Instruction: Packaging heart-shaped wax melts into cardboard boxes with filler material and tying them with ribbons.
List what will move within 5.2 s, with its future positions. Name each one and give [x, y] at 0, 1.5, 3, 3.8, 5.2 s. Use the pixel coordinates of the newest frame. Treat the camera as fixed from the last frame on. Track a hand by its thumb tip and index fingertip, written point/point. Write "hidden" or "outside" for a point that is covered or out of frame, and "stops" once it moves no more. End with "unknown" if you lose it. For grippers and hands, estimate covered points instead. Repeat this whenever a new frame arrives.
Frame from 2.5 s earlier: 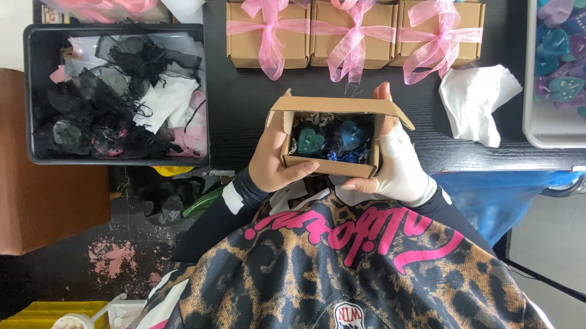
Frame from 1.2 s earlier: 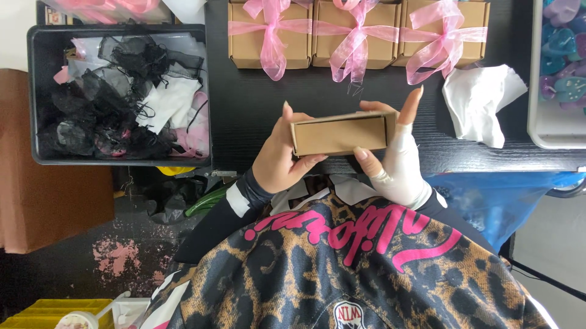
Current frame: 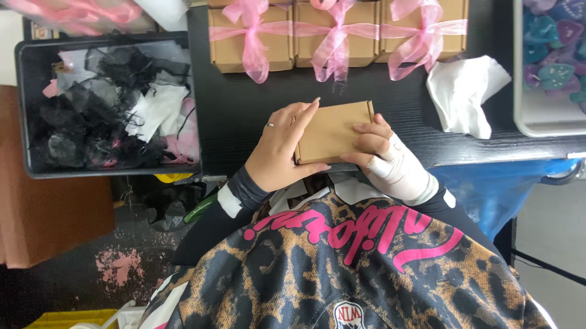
small cardboard box: [335, 133] [360, 120] [360, 120] [360, 120] [370, 133]
pink satin ribbon: hidden hidden [462, 180] [406, 197] [316, 180]
blue plastic bag: [490, 194] [476, 192] [477, 184] [520, 218] [520, 218]
left hand: [327, 168]/[316, 100] [365, 205]/[375, 201] [379, 174]/[386, 171] [383, 197]/[385, 204] [306, 172]/[309, 161]
right hand: [362, 160]/[347, 158] [421, 170]/[417, 165] [469, 184]/[467, 177] [430, 197]/[425, 182] [383, 164]/[394, 111]

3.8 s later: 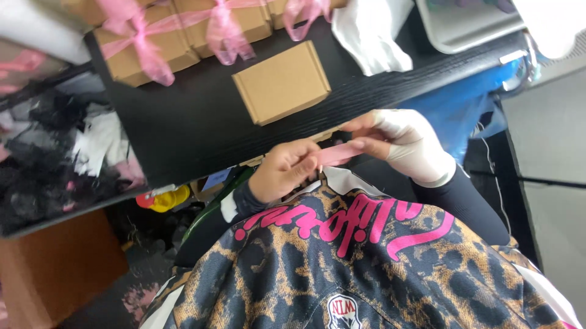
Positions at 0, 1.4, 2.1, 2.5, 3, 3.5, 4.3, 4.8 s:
small cardboard box: [281, 83] [283, 98] [242, 110] [235, 126] [239, 162] [249, 144] [248, 126] [229, 122]
pink satin ribbon: [335, 154] [239, 161] hidden hidden [293, 131] [295, 117] [226, 142] [266, 140]
left hand: [310, 159]/[320, 166] [227, 155]/[227, 143] [218, 137]/[237, 117] [218, 138]/[227, 126] [227, 169]/[226, 127] [244, 144]/[232, 118] [212, 145]/[169, 93] [260, 138]/[256, 73]
right hand: [358, 146]/[348, 132] [307, 126]/[289, 67] [262, 156]/[269, 90] [279, 138]/[268, 104] [289, 141]/[275, 108] [300, 107]/[305, 126] [286, 119]/[292, 95] [289, 140]/[278, 103]

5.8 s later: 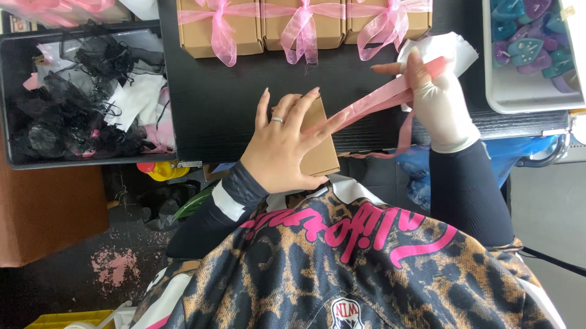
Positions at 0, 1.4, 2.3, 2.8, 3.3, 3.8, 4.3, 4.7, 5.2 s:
small cardboard box: [307, 135] [330, 118] [342, 123] [348, 126] [355, 125] [355, 138] [343, 140] [344, 142] [342, 145]
pink satin ribbon: [380, 97] [367, 92] [340, 127] [347, 129] [351, 133] [358, 145] [346, 148] [344, 149] [346, 153]
left hand: [326, 182]/[347, 113] [347, 123]/[354, 89] [326, 133]/[329, 103] [324, 124]/[333, 103] [325, 123]/[334, 99] [301, 158]/[327, 144] [287, 164]/[307, 160] [289, 142]/[287, 144] [296, 149]/[287, 148]
right hand: [415, 55]/[387, 70] [331, 171]/[315, 139] [359, 99]/[362, 89] [372, 138]/[389, 143] [377, 146]/[373, 154] [388, 147]/[396, 163] [378, 148]/[384, 156] [378, 149]/[383, 158] [378, 150]/[388, 163]

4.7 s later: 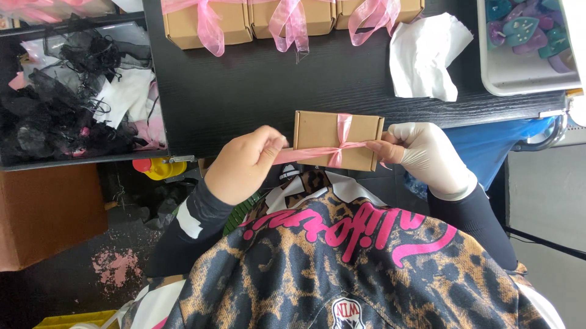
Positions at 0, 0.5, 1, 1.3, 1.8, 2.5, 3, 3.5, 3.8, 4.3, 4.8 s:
small cardboard box: [338, 141] [336, 144] [337, 156] [322, 148] [309, 146] [302, 137] [305, 153] [310, 156] [320, 163] [351, 150] [313, 157]
pink satin ribbon: [339, 148] [340, 152] [344, 164] [334, 156] [329, 162] [323, 160] [318, 165] [320, 166] [327, 168] [358, 157] [317, 163]
left hand: [283, 142]/[281, 144] [289, 149]/[280, 148] [311, 161]/[301, 116] [305, 158]/[297, 121] [298, 158]/[285, 117] [298, 163]/[282, 120] [283, 163]/[276, 123] [279, 159]/[280, 119] [290, 162]/[279, 109] [271, 164]/[277, 162] [274, 157]/[299, 146]
right hand: [373, 147]/[378, 156] [373, 148]/[384, 161] [377, 156]/[397, 168] [374, 149]/[389, 155] [350, 172]/[349, 160] [348, 175]/[345, 166] [359, 157]/[365, 162] [361, 152]/[374, 155] [368, 155]/[386, 156] [403, 144]/[417, 149] [363, 150]/[375, 151]

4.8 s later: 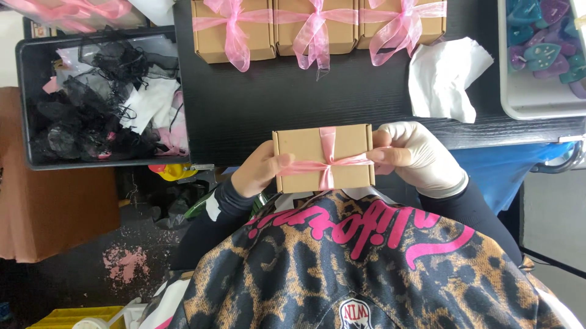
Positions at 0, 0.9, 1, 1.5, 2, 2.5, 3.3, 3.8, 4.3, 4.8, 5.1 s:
small cardboard box: [323, 159] [319, 175] [319, 174] [319, 162] [313, 157] [317, 142] [324, 131] [324, 131] [324, 132] [325, 132] [329, 132]
pink satin ribbon: [327, 165] [319, 184] [320, 183] [317, 170] [309, 164] [320, 148] [329, 129] [333, 124] [320, 123] [321, 127] [327, 127]
left hand: [285, 158]/[309, 148] [273, 163]/[313, 151] [274, 162]/[311, 150] [285, 134]/[323, 130] [276, 127]/[318, 125] [310, 138]/[287, 90] [312, 113]/[294, 81] [351, 170]/[354, 142] [261, 102]/[248, 65] [314, 131]/[299, 127] [331, 140]/[316, 124]
right hand: [373, 154]/[386, 155] [371, 183]/[368, 177] [369, 178]/[376, 174] [361, 172]/[360, 166] [365, 169]/[365, 169] [364, 147]/[381, 158] [358, 131]/[354, 145] [360, 127]/[363, 147] [361, 131]/[349, 142] [360, 133]/[352, 147] [361, 139]/[352, 151]

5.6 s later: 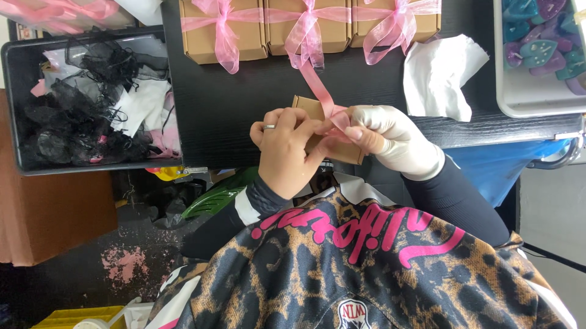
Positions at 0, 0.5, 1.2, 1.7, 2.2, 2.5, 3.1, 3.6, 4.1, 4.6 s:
small cardboard box: [326, 131] [323, 135] [338, 123] [340, 129] [338, 128] [336, 130] [339, 134] [328, 128] [301, 129] [298, 120]
pink satin ribbon: [335, 123] [339, 128] [351, 146] [348, 134] [334, 134] [333, 133] [331, 139] [317, 131] [291, 130] [287, 120]
left hand: [330, 140]/[325, 127] [334, 140]/[322, 143] [332, 128]/[327, 127] [338, 136]/[335, 129] [340, 152]/[330, 102] [322, 149]/[301, 152] [300, 139]/[286, 153] [299, 140]/[286, 145] [288, 171]/[288, 164] [272, 142]/[257, 147]
right hand: [349, 133]/[356, 146] [342, 159]/[356, 147] [376, 202]/[382, 187] [401, 152]/[414, 126] [347, 151]/[368, 119] [350, 143]/[359, 126] [361, 149]/[338, 138] [339, 155]/[321, 133] [302, 181]/[292, 133] [290, 175]/[291, 119]

